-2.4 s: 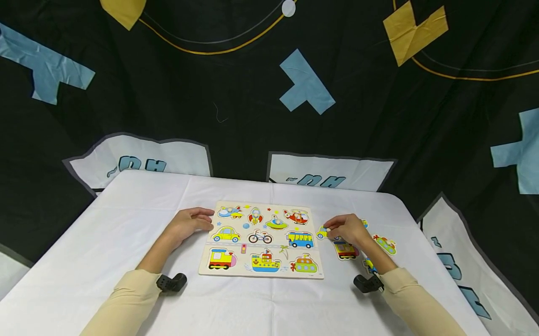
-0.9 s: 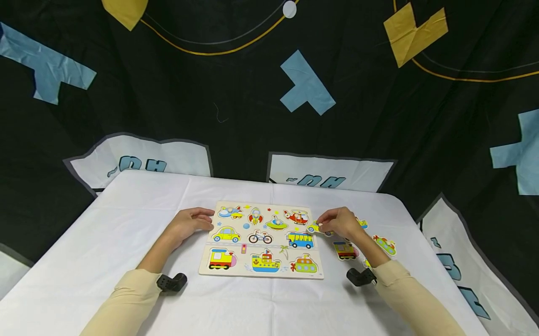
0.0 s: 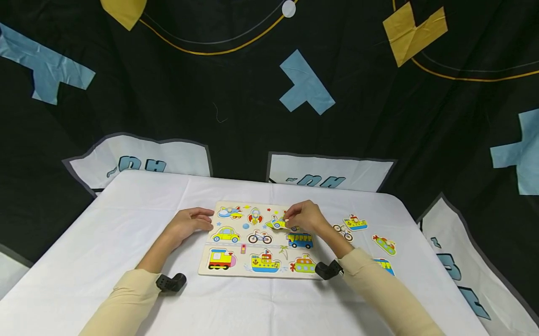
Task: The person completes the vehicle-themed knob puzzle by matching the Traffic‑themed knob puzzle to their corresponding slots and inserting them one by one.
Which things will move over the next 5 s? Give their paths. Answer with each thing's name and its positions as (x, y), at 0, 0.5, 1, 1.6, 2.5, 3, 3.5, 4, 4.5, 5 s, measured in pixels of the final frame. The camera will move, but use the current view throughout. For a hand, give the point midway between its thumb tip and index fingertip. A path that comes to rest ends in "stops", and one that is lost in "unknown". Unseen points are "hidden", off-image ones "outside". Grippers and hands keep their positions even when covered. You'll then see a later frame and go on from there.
yellow car puzzle piece: (284, 224) (264, 229) (242, 232) (227, 235) stops
right hand: (279, 221) (259, 227) (238, 228) (224, 229) (220, 232) (220, 233) (231, 225) (254, 218) (280, 216) (305, 216)

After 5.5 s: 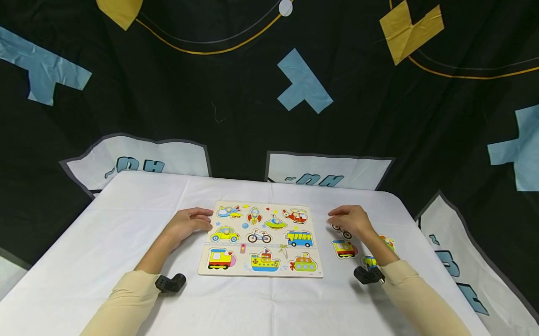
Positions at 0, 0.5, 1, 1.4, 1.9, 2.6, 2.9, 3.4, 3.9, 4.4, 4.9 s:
bicycle puzzle piece: (342, 231) (342, 231) (342, 230) (342, 230) (342, 230) (339, 228) (333, 226) (319, 223) (304, 224) (288, 229) (274, 232)
right hand: (322, 216) (331, 221) (332, 225) (332, 226) (332, 225) (329, 223) (322, 221) (309, 219) (294, 221) (278, 227) (264, 230)

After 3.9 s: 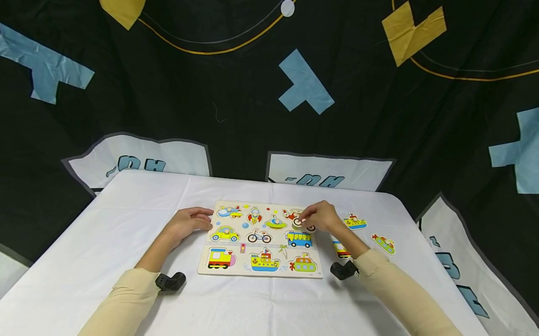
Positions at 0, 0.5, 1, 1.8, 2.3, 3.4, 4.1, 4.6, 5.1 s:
bicycle puzzle piece: (304, 224) (288, 229) (274, 232) (260, 236) stops
right hand: (294, 221) (278, 227) (264, 230) (250, 236) (248, 235) (250, 235) (272, 219) (298, 213) (323, 217)

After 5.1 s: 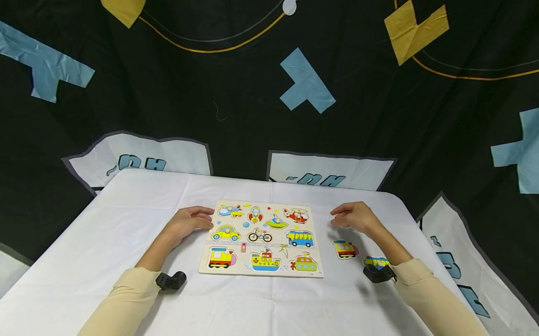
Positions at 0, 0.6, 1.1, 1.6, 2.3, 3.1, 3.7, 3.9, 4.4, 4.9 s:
blue bus puzzle piece: (377, 264) (377, 264) (377, 264) (377, 264) (379, 267) (378, 267) (372, 256) (365, 251) (346, 242) (329, 239)
right hand: (324, 217) (347, 226) (358, 239) (366, 256) (370, 263) (370, 263) (362, 252) (356, 248) (337, 238) (318, 236)

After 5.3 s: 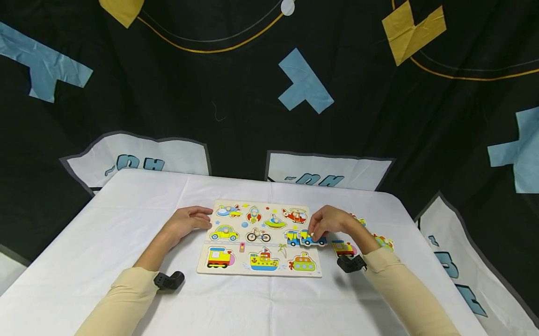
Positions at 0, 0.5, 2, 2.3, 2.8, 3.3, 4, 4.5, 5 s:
blue bus puzzle piece: (312, 239) (301, 239) stops
right hand: (304, 235) (295, 235) (292, 235) (300, 234) (313, 232) (329, 237) (336, 247) stops

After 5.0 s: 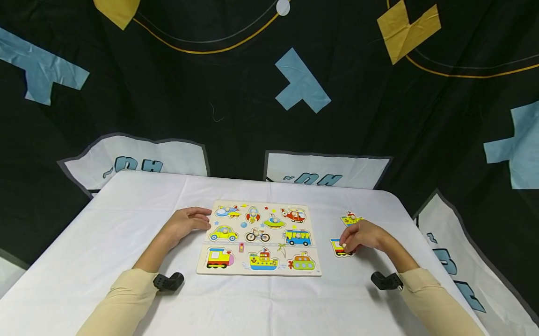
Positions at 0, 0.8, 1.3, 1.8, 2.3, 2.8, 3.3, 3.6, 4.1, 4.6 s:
red and yellow train puzzle piece: (343, 247) (330, 238) (311, 233) (289, 232) (271, 237) (254, 243) (240, 247) (231, 253) (221, 257) (220, 258)
right hand: (335, 246) (322, 235) (303, 232) (281, 232) (263, 237) (248, 241) (234, 247) (225, 252) (217, 256) (214, 257)

